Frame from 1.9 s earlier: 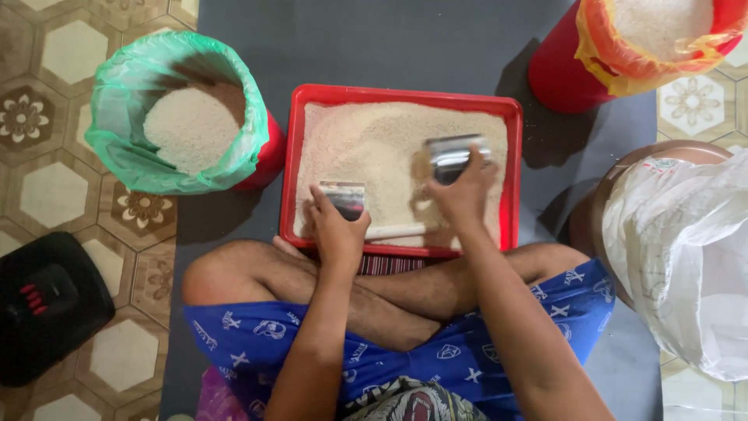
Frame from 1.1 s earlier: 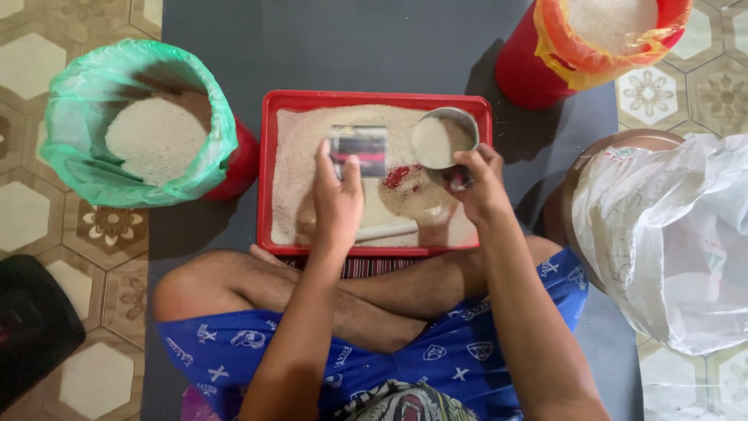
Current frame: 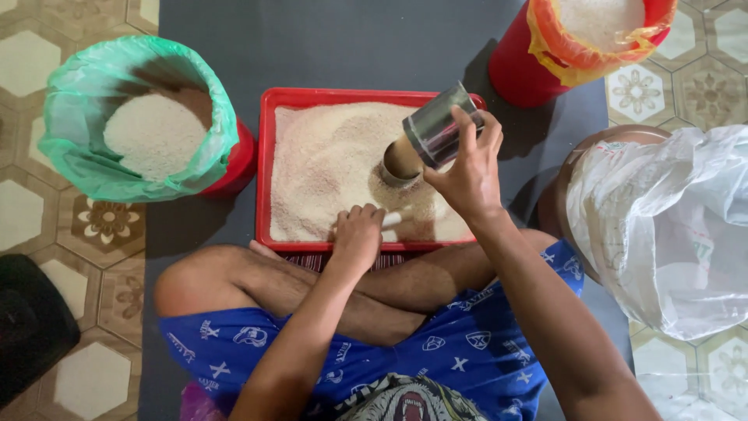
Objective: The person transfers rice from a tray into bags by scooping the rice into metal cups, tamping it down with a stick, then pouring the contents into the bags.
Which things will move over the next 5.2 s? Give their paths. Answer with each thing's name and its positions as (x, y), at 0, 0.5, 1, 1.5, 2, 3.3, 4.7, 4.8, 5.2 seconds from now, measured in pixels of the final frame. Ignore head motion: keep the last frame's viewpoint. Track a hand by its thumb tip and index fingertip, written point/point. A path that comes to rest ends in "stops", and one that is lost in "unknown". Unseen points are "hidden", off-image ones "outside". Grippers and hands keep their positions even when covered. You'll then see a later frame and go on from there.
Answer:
small steel cup: (399, 166) (399, 166) (399, 166) (399, 166) (399, 166) (404, 155) (133, 90) (140, 89) (273, 156)
large steel cup: (442, 126) (468, 141) (435, 193) (432, 135) (478, 132) (454, 163) (447, 166) (447, 166) (453, 155)
white tube stick: (376, 223) (363, 193) (347, 191) (350, 171) (397, 133) (369, 221) stops
left hand: (376, 226)/(384, 215) (361, 209)/(355, 190) (349, 206)/(339, 189) (359, 188)/(346, 169) (393, 144)/(395, 129) (416, 174)/(391, 135) (73, 76)/(89, 64) (85, 75)/(104, 71) (252, 137)/(222, 137)
right hand: (432, 168)/(456, 105) (447, 179)/(485, 126) (415, 211)/(453, 177) (422, 179)/(448, 115) (450, 175)/(498, 122) (434, 192)/(474, 146) (432, 193)/(463, 147) (432, 194)/(464, 146) (438, 181)/(480, 132)

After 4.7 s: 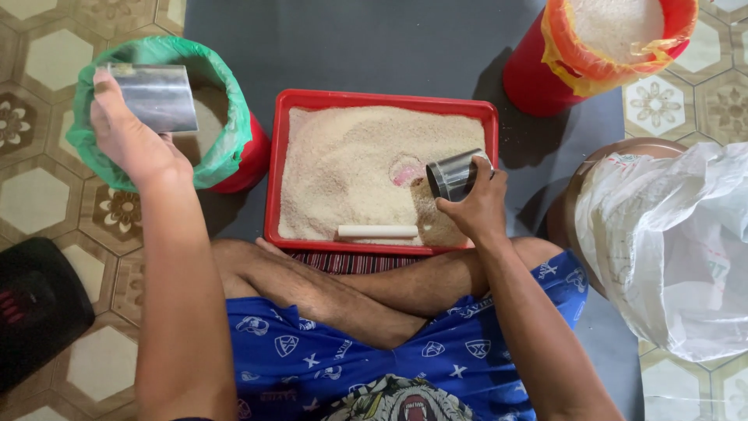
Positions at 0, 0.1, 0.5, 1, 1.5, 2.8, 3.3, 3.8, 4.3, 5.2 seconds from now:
small steel cup: (152, 98) (159, 99) (287, 164) (339, 213) (331, 199) (347, 181) (355, 142) (399, 164) stops
large steel cup: (458, 175) (458, 176) (465, 165) (340, 110) (344, 141) (399, 169) (436, 144) (462, 144) (461, 137) (449, 134)
white tube stick: (378, 232) (378, 232) (378, 232) (378, 232) (378, 232) (378, 232) (378, 232) (378, 232) (385, 236) (378, 197)
left hand: (95, 85)/(111, 72) (107, 85)/(125, 79) (265, 146)/(236, 144) (326, 186)/(312, 203) (355, 210)/(302, 180) (373, 190)/(318, 175) (352, 154)/(348, 144) (406, 194)/(410, 172) (379, 244)/(380, 231) (372, 210)/(370, 189)
right hand: (442, 202)/(475, 156) (442, 203)/(476, 156) (448, 190)/(493, 143) (361, 153)/(352, 76) (361, 185)/(351, 109) (384, 197)/(428, 154) (451, 155)/(451, 161) (456, 165)/(513, 145) (439, 171)/(504, 128) (426, 174)/(487, 117)

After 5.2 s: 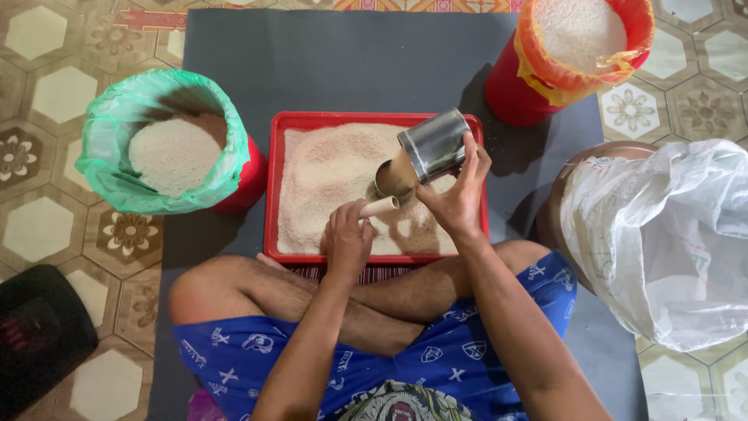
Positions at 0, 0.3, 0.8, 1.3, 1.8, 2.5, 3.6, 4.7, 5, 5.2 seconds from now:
small steel cup: (394, 181) (394, 181) (394, 181) (394, 181) (394, 181) (402, 179) (176, 121) (322, 189) (333, 205) (333, 201)
large steel cup: (435, 146) (431, 147) (427, 143) (470, 128) (474, 129) (448, 174) (445, 176) (453, 177) stops
white tube stick: (373, 209) (362, 199) (355, 188) (391, 154) (394, 210) (384, 242) stops
left hand: (368, 223)/(366, 203) (357, 219)/(354, 195) (357, 212)/(348, 190) (376, 170)/(376, 154) (374, 222)/(385, 207) (418, 200)/(385, 163) (135, 113)/(149, 102) (319, 167)/(296, 165) (334, 190)/(304, 195) (359, 220)/(310, 183)
right hand: (417, 185)/(469, 128) (416, 188)/(462, 130) (416, 186)/(445, 134) (441, 170)/(503, 118) (443, 168)/(513, 120) (428, 201)/(468, 154) (424, 197)/(465, 153) (424, 194)/(472, 157) (428, 197)/(474, 161) (425, 201)/(470, 165)

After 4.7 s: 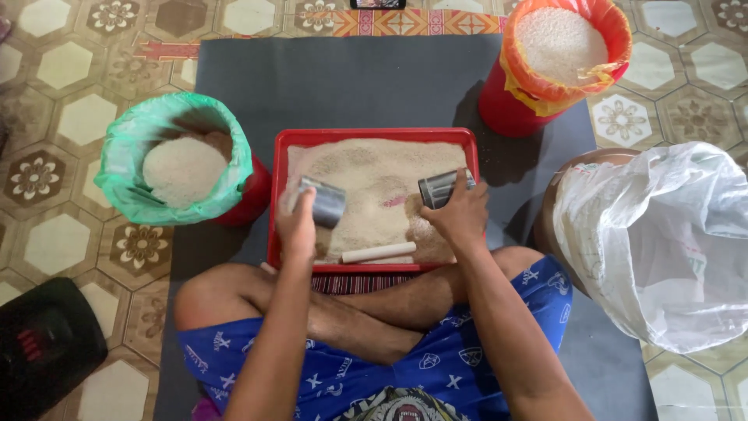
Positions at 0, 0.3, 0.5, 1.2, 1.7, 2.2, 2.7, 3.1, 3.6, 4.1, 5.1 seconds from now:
small steel cup: (319, 202) (331, 219) (330, 214) (355, 198) (324, 215) (336, 192) (388, 185) (397, 190) stops
large steel cup: (445, 189) (448, 191) (445, 194) (408, 194) (435, 175) (393, 194) (444, 162) (440, 158) (438, 160) stops
white tube stick: (378, 251) (378, 251) (378, 251) (378, 251) (378, 251) (378, 251) (378, 251) (378, 251) (377, 259) (373, 239) (353, 217)
left hand: (316, 181)/(294, 181) (332, 205)/(304, 210) (355, 233)/(308, 198) (365, 208)/(340, 199) (352, 231)/(304, 204) (370, 207)/(315, 185) (398, 202)/(400, 201) (396, 232)/(395, 214) (372, 270)/(372, 257) (354, 250)/(359, 239) (355, 237)/(345, 220)
right hand: (418, 206)/(463, 171) (422, 210)/(466, 174) (419, 214)/(462, 178) (401, 200)/(433, 185) (413, 203)/(449, 163) (395, 198)/(420, 182) (444, 172)/(481, 164) (432, 175)/(479, 146) (418, 189)/(468, 145) (420, 192)/(461, 144) (421, 198)/(454, 144)

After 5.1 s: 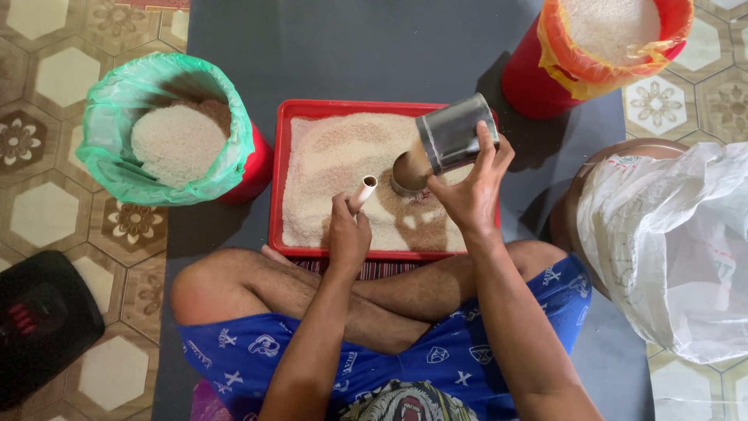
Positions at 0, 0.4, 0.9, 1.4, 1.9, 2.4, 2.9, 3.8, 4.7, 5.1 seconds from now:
small steel cup: (409, 174) (409, 174) (409, 174) (409, 174) (409, 174) (409, 174) (409, 174) (409, 174) (423, 158) (348, 125)
large steel cup: (456, 133) (445, 132) (473, 182) (459, 196) (418, 206) (453, 164) (452, 130) (503, 124) (485, 142) (482, 144)
white tube stick: (361, 196) (358, 191) (336, 186) (332, 186) (328, 186) (342, 184) (359, 172) (408, 189) (389, 236) (389, 236)
left hand: (361, 215)/(351, 196) (361, 211)/(349, 193) (354, 210)/(339, 198) (351, 214)/(337, 203) (350, 209)/(338, 200) (351, 202)/(338, 188) (366, 186)/(357, 172) (385, 201)/(397, 185) (433, 181)/(404, 140) (360, 134)/(300, 102)
right hand: (437, 178)/(481, 120) (432, 177)/(455, 127) (453, 210)/(490, 158) (429, 216)/(476, 178) (411, 212)/(447, 185) (442, 193)/(490, 138) (437, 174)/(468, 119) (468, 161)/(539, 117) (460, 162)/(524, 133) (458, 161)/(522, 132)

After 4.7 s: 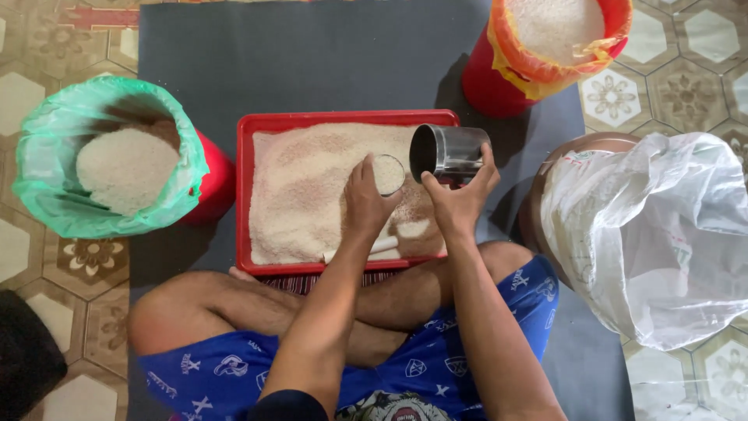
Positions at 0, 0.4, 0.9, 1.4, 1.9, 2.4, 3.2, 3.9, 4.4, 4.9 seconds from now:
small steel cup: (386, 175) (299, 152) (111, 141) (114, 145) (280, 198) (302, 216) (297, 207) (301, 209) (310, 181) (375, 189)
large steel cup: (449, 154) (446, 156) (444, 160) (442, 160) (438, 163) (432, 151) (426, 158) (354, 188) (416, 152) (435, 156)
left hand: (402, 194)/(371, 155) (322, 156)/(255, 128) (56, 142)/(79, 120) (80, 141)/(59, 134) (273, 180)/(245, 179) (328, 219)/(280, 201) (324, 211)/(279, 195) (333, 212)/(283, 200) (323, 179)/(293, 168) (382, 217)/(385, 194)
right hand: (426, 175)/(485, 143) (424, 174)/(483, 142) (422, 183)/(479, 146) (421, 183)/(478, 146) (414, 181)/(468, 147) (406, 174)/(451, 136) (417, 175)/(456, 141) (341, 216)/(375, 169) (427, 161)/(450, 151) (426, 171)/(477, 144)

